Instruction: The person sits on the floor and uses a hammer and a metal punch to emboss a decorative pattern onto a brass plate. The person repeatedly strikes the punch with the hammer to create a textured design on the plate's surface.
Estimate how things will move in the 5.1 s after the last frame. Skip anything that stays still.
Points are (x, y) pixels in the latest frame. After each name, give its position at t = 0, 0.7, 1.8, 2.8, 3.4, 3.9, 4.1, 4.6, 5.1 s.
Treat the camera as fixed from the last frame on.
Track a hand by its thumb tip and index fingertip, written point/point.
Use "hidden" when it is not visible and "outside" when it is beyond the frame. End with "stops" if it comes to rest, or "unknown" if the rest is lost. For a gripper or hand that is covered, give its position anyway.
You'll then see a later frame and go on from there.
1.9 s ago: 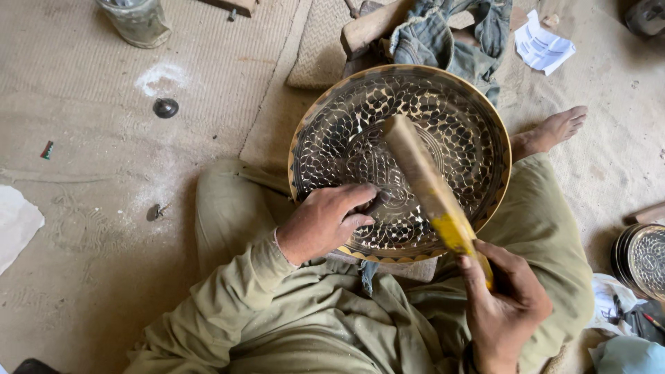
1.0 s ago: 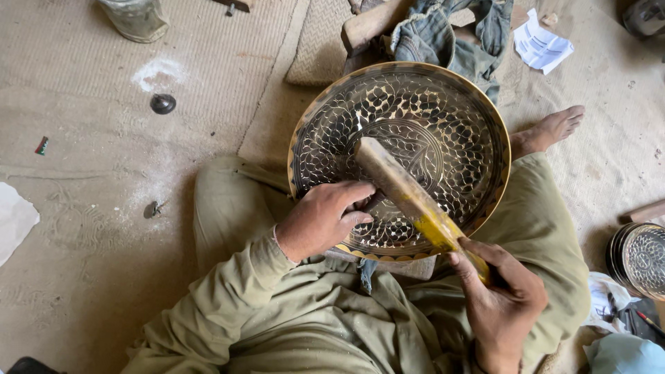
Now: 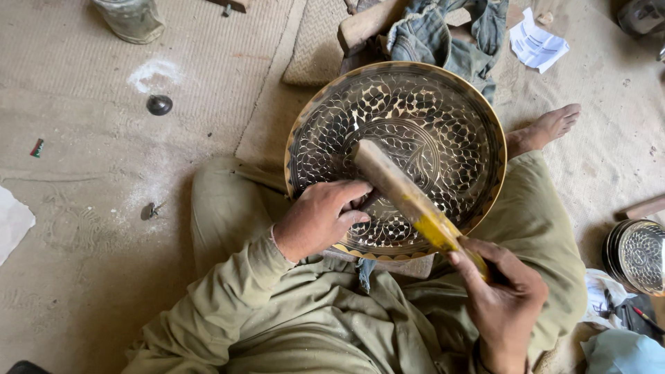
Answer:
wooden hammer stick with yellow handle: (420, 208) (418, 206) (460, 196) (440, 208) (453, 202) (431, 208) (431, 210) (447, 201) (442, 201)
small metal punch: (372, 197) (373, 196) (387, 196) stops
left hand: (369, 219)/(368, 195) (369, 218)/(371, 192) (386, 219)/(391, 189) (388, 217)/(393, 194) (385, 217)/(391, 194) (385, 218)/(385, 194) (384, 217)/(389, 193) (385, 214)/(389, 193) (385, 215)/(392, 187)
right hand: (451, 257)/(463, 244) (462, 254)/(475, 243) (477, 260)/(505, 244) (455, 267)/(480, 249) (471, 262)/(501, 250) (451, 264)/(471, 249) (450, 266)/(471, 253) (469, 257)/(495, 248) (455, 262)/(481, 246)

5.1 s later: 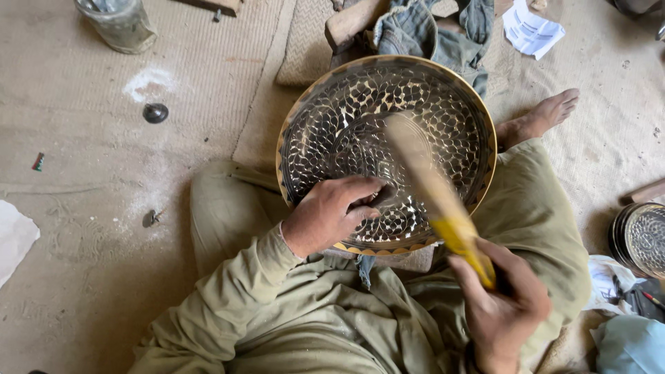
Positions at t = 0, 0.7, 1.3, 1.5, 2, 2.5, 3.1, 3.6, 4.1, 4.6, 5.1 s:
wooden hammer stick with yellow handle: (439, 197) (441, 195) (461, 216) (435, 199) (431, 195) (424, 197) (423, 201) (423, 196) (425, 192) (420, 195) (426, 194)
left hand: (382, 214)/(388, 185) (379, 213)/(386, 189) (377, 213)/(375, 187) (378, 211)/(369, 189) (380, 210)/(375, 188) (380, 206)/(374, 190) (382, 207)/(385, 185) (382, 204)/(377, 189) (379, 206)/(378, 188) (380, 203)/(377, 189) (379, 202)/(382, 178)
right hand: (455, 258)/(481, 242) (454, 260)/(479, 244) (453, 242)/(465, 234) (455, 230)/(476, 230) (470, 240)/(473, 220) (475, 237)/(472, 210) (466, 245)/(468, 207) (470, 240)/(469, 214) (467, 233)/(466, 208) (469, 239)/(466, 211) (470, 232)/(468, 204)

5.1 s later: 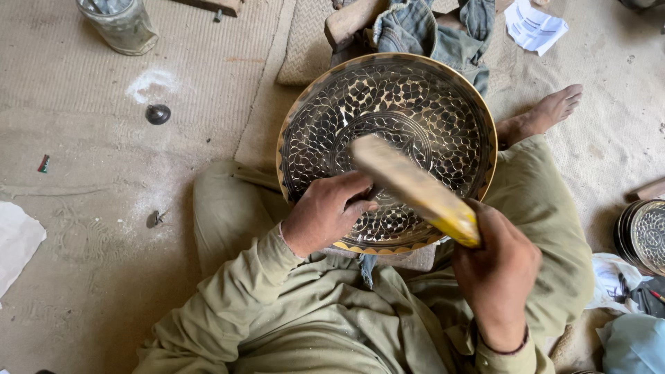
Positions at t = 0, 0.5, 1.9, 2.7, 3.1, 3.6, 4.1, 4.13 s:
wooden hammer stick with yellow handle: (424, 196) (461, 186) (437, 197) (455, 203) (416, 199) (435, 192) (435, 191) (421, 195)
right hand: (468, 233)/(466, 205) (462, 223)/(473, 209) (462, 238)/(468, 217) (427, 255)/(453, 219) (440, 257)/(459, 229) (457, 247)/(482, 226) (455, 251)/(481, 228) (449, 252)/(473, 230)

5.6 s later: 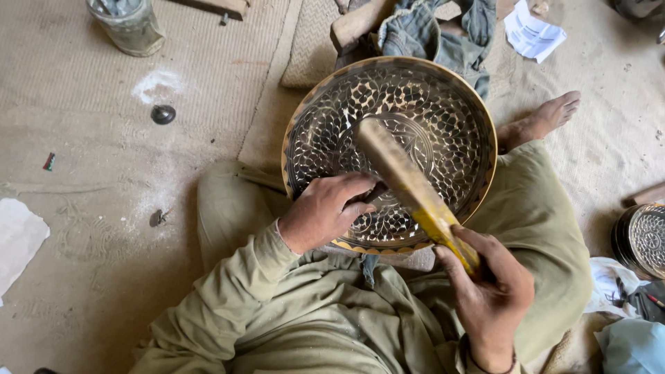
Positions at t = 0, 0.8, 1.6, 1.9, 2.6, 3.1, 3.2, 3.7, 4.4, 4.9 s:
wooden hammer stick with yellow handle: (418, 195) (441, 190) (436, 197) (515, 193) (496, 160) (601, 204) (597, 202) (555, 228) (481, 229) (464, 203)
small metal punch: (375, 191) (366, 190) (369, 194) (325, 184) (249, 136) (255, 147) (257, 140) (296, 160) (360, 193) (363, 200)
large patterned brass plate: (389, 155) (389, 155) (389, 155) (389, 155) (369, 141) (390, 150) stops
left hand: (375, 208)/(379, 184) (369, 210)/(369, 180) (369, 215)/(374, 189) (336, 185)/(331, 175) (272, 136)/(262, 128) (267, 144)/(260, 138) (268, 142)/(263, 134) (377, 257)/(370, 247) (374, 215)/(366, 198) (378, 221)/(366, 185)
right hand: (440, 251)/(458, 233) (462, 251)/(488, 228) (457, 250)/(480, 232) (474, 252)/(512, 231) (443, 211)/(467, 203) (484, 233)/(517, 228) (483, 235)/(515, 233) (473, 245)/(502, 253) (451, 261)/(473, 236) (483, 231)/(491, 187)

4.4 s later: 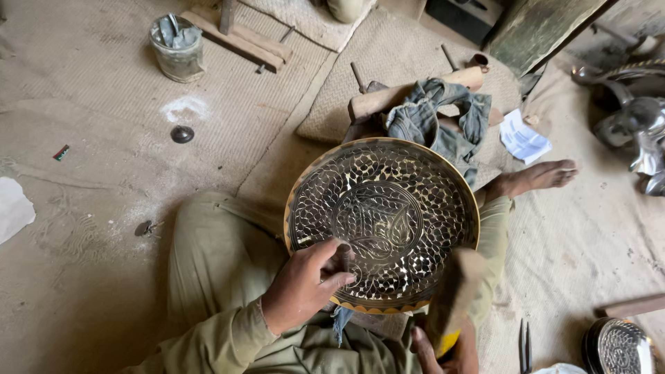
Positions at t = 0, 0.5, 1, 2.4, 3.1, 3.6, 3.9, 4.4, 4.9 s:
wooden hammer stick with yellow handle: (453, 301) (439, 279) (424, 258) (416, 267) (417, 265) (414, 273) (425, 266) (423, 278) (416, 259)
left hand: (353, 280)/(347, 260) (356, 286)/(350, 249) (356, 285)/(343, 272) (356, 281)/(352, 249) (355, 283)/(350, 258) (353, 284)/(352, 256) (354, 280)/(352, 247) (352, 276)/(346, 244) (349, 276)/(333, 258)
right hand: (421, 330)/(445, 307) (454, 310)/(465, 269) (457, 289)/(443, 245) (450, 285)/(429, 256) (453, 292)/(437, 250) (452, 302)/(431, 262) (458, 308)/(445, 257) (458, 309)/(445, 267) (452, 292)/(438, 249)

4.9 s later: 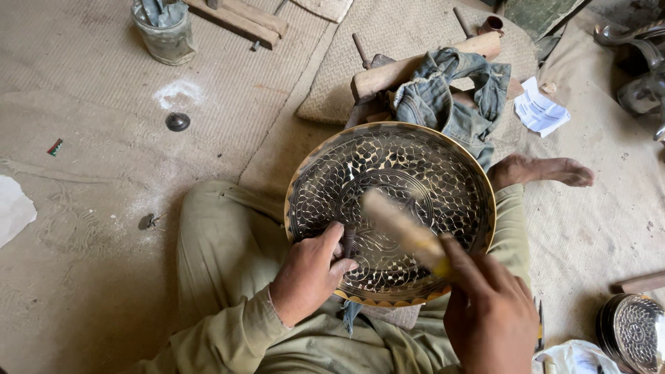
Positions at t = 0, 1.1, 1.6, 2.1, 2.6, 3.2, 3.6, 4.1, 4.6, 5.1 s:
wooden hammer stick with yellow handle: (424, 247) (432, 235) (417, 255) (424, 252) (436, 243) (434, 247) (436, 251) (437, 248) (425, 232) (426, 228)
left hand: (356, 262)/(340, 244) (356, 262)/(345, 244) (355, 264)/(351, 237) (356, 264)/(351, 239) (355, 263)/(351, 236) (355, 264)/(355, 229) (356, 262)/(355, 229) (350, 262)/(347, 238) stops
right hand: (460, 281)/(446, 237) (458, 270)/(456, 231) (456, 286)/(431, 242) (457, 277)/(443, 242) (464, 282)/(463, 235) (465, 289)/(462, 243) (466, 294)/(463, 248) (467, 292)/(465, 245) (458, 271)/(456, 223) (455, 269)/(454, 221)

